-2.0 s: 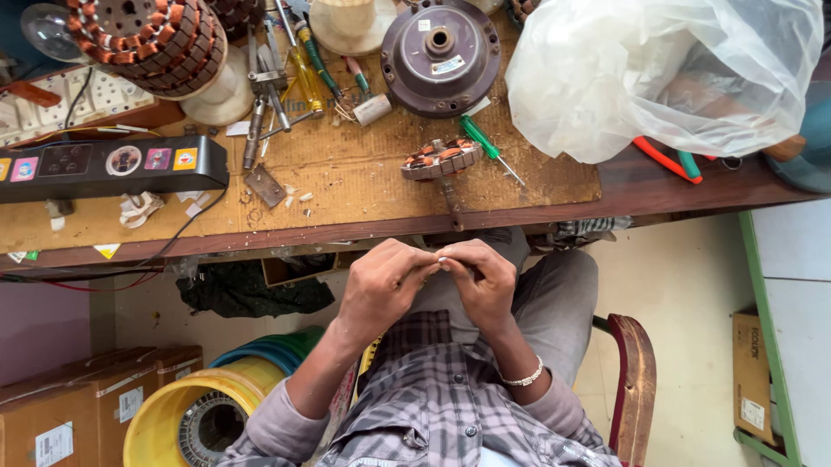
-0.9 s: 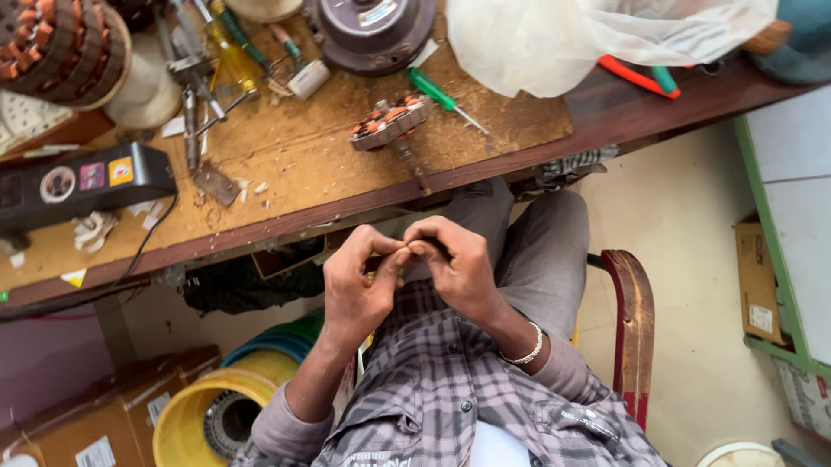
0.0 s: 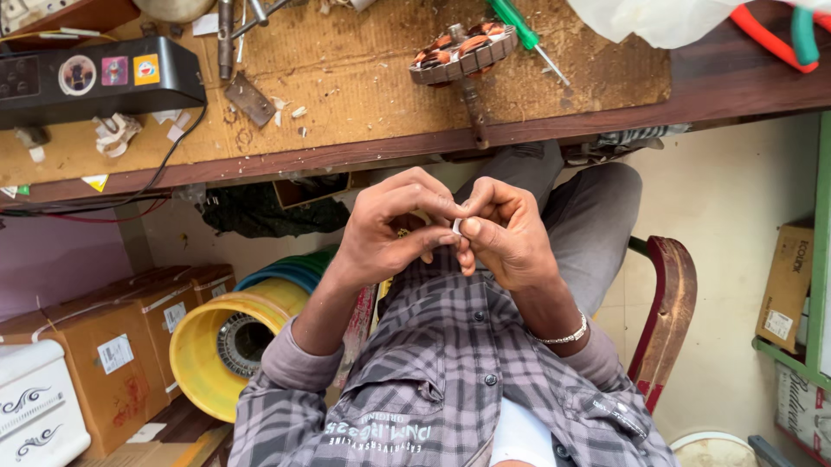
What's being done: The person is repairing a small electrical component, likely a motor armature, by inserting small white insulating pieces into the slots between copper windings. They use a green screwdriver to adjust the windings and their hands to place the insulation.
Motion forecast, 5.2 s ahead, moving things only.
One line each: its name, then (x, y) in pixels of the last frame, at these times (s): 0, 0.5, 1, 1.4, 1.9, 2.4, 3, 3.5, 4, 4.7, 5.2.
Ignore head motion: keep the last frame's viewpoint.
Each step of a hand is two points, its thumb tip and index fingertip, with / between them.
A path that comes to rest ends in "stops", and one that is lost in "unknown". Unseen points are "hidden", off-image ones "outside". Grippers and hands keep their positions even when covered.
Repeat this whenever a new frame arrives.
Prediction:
copper-wound motor armature with shaft: (464, 56) (464, 56) (464, 56) (464, 56) (478, 78) (474, 75) (457, 76) (462, 85) (460, 90) (462, 91) (457, 95)
small white insulating piece: (457, 226) (454, 221) (508, 192) (552, 168) (560, 119) (473, 109) (466, 115) (482, 83) (478, 97) (469, 98) (465, 100)
left hand: (455, 233)/(460, 212) (452, 220)/(450, 217) (466, 214)/(462, 211) (467, 130)/(463, 73) (476, 87)/outside (473, 90)/(472, 1) (470, 89)/(467, 49) (469, 99)/(466, 60) (460, 105)/(468, 66) stops
right hand: (473, 222)/(473, 216) (466, 216)/(467, 214) (475, 212)/(478, 209) (564, 173)/(557, 167) (568, 119)/(578, 114) (481, 110)/(485, 104) (480, 104)/(483, 101) (488, 86)/(495, 83) (497, 89)/(490, 84) (500, 105)/(475, 95) (494, 124)/(465, 99)

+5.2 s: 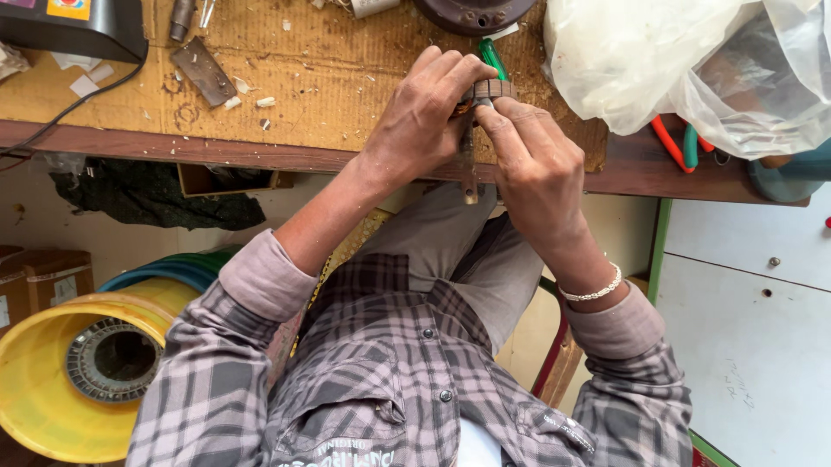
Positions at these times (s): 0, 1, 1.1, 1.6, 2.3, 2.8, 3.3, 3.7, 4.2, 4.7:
copper-wound motor armature with shaft: (478, 96) (489, 90) (489, 90) (492, 82) (491, 86) (492, 96) (492, 98) (486, 92) (491, 90) (481, 120)
left hand: (461, 106)/(487, 72) (467, 105)/(488, 64) (466, 106)/(489, 64) (465, 101)/(493, 56) (477, 102)/(494, 59) (482, 105)/(497, 66) (474, 105)/(496, 72) (474, 105)/(492, 70) (475, 96)/(506, 62) (479, 157)/(478, 100)
right hand: (503, 133)/(485, 102) (486, 104)/(499, 101) (487, 107)/(498, 105) (498, 102)/(510, 91) (500, 97)/(511, 94) (495, 101)/(506, 106) (495, 105)/(511, 105) (516, 128)/(497, 100) (525, 121)/(507, 101) (478, 137)/(504, 95)

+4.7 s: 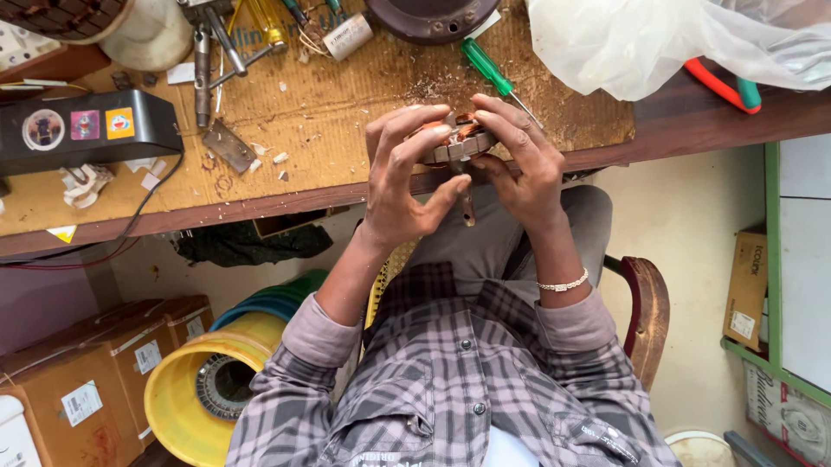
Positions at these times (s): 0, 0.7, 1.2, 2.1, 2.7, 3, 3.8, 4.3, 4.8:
copper-wound motor armature with shaft: (457, 143) (481, 164) (480, 178) (475, 167) (468, 140) (467, 135) (471, 128) (499, 121) (499, 121)
left hand: (467, 175)/(442, 129) (478, 191)/(474, 172) (461, 169)/(455, 145) (461, 164)/(452, 133) (465, 136)/(464, 105) (464, 138)/(464, 104) (467, 125)/(495, 92) (492, 140)/(518, 109) (446, 168)/(450, 145)
right hand: (467, 154)/(481, 110) (780, 382)/(754, 331) (497, 182)/(496, 157) (479, 156)/(497, 115) (502, 163)/(497, 143) (506, 154)/(480, 133) (560, 164)/(576, 126) outside outside

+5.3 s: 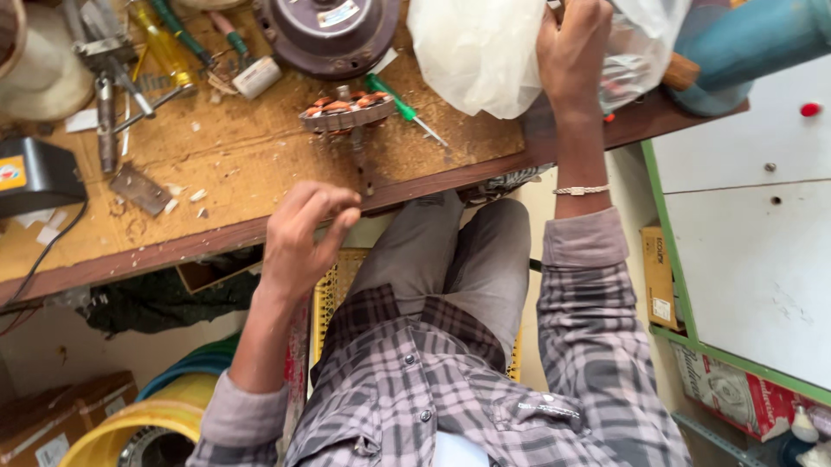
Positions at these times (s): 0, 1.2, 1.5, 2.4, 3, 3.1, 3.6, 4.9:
small white insulating piece: hidden hidden (436, 162) (397, 180) (384, 207) (382, 208) (385, 199) (390, 210)
left hand: (357, 211)/(350, 197) (417, 216)/(426, 211) (422, 188)/(414, 155) (390, 186)/(390, 180) (382, 211)/(383, 204) (380, 212)/(380, 206) (385, 208)/(379, 201) (387, 218)/(386, 215)
right hand: (547, 3)/outside (548, 130)/(545, 100) (451, 161)/(463, 109) (402, 184)/(408, 169) (396, 208)/(393, 202) (392, 207)/(390, 201) (387, 197)/(392, 193) (396, 211)/(398, 204)

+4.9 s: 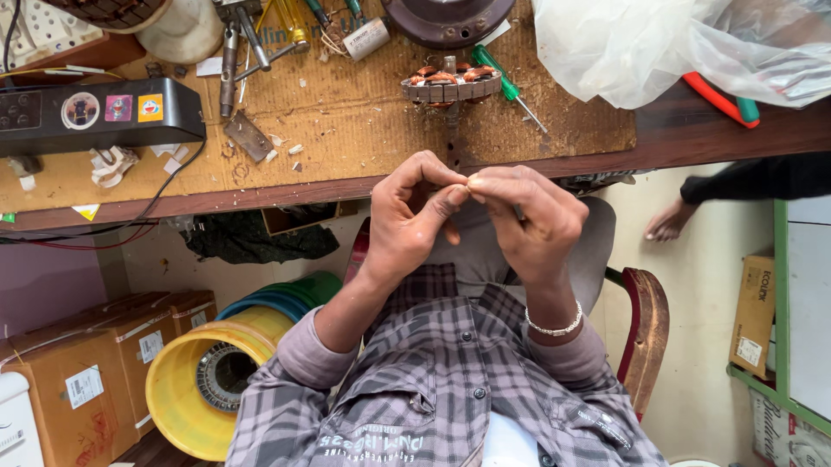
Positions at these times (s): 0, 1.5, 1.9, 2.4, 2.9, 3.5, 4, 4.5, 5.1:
copper-wound motor armature with shaft: (451, 86) (451, 86) (451, 86) (451, 86) (451, 86) (451, 86) (483, 81) (471, 93) (459, 98)
small white insulating piece: (469, 182) (448, 181) (460, 192) (450, 191) (449, 199) (512, 169) (579, 150) (504, 130) (461, 144)
left hand: (463, 190)/(463, 186) (441, 185)/(435, 175) (451, 203)/(455, 179) (447, 200)/(448, 187) (445, 202)/(438, 198) (486, 174)/(482, 134) (483, 97)/(512, 57) (462, 104)/(470, 50) (456, 116)/(446, 26)
right hand: (474, 184)/(479, 177) (454, 186)/(454, 169) (471, 186)/(468, 182) (464, 189)/(463, 189) (459, 197)/(459, 197) (524, 168)/(518, 165) (588, 153)/(586, 134) (511, 123)/(512, 118) (469, 136)/(470, 131)

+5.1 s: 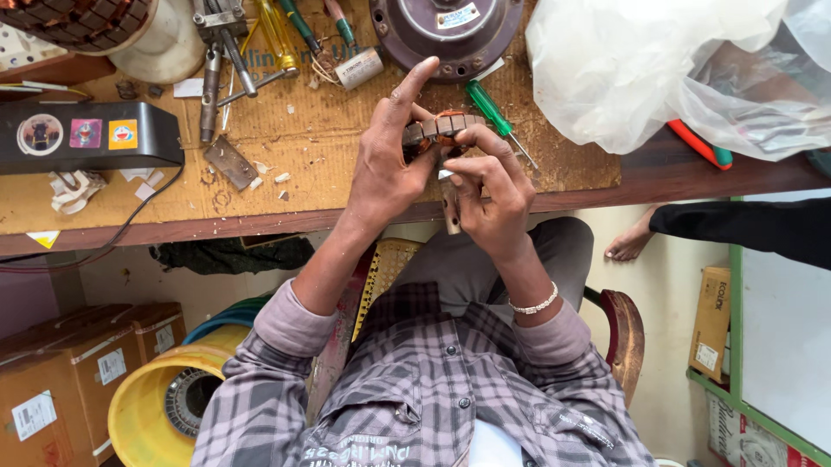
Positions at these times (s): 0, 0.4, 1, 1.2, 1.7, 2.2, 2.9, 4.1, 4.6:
small white insulating piece: (445, 174) (445, 173) (443, 173) (459, 157) (455, 133) (452, 141) (444, 139) (442, 149) (439, 148)
left hand: (439, 147)/(429, 65) (438, 144)/(440, 84) (430, 136)/(444, 103) (433, 133)/(442, 100) (437, 138)/(444, 106) (437, 138)/(445, 107) (433, 140)/(446, 113) (433, 144)/(443, 120) (433, 145)/(440, 117)
right hand: (453, 166)/(454, 161) (448, 165)/(453, 159) (450, 162)/(452, 159) (463, 149)/(465, 141) (461, 130)/(469, 127) (466, 136)/(459, 131) (465, 148)/(447, 141) (459, 162)/(440, 149) (453, 152)/(449, 141)

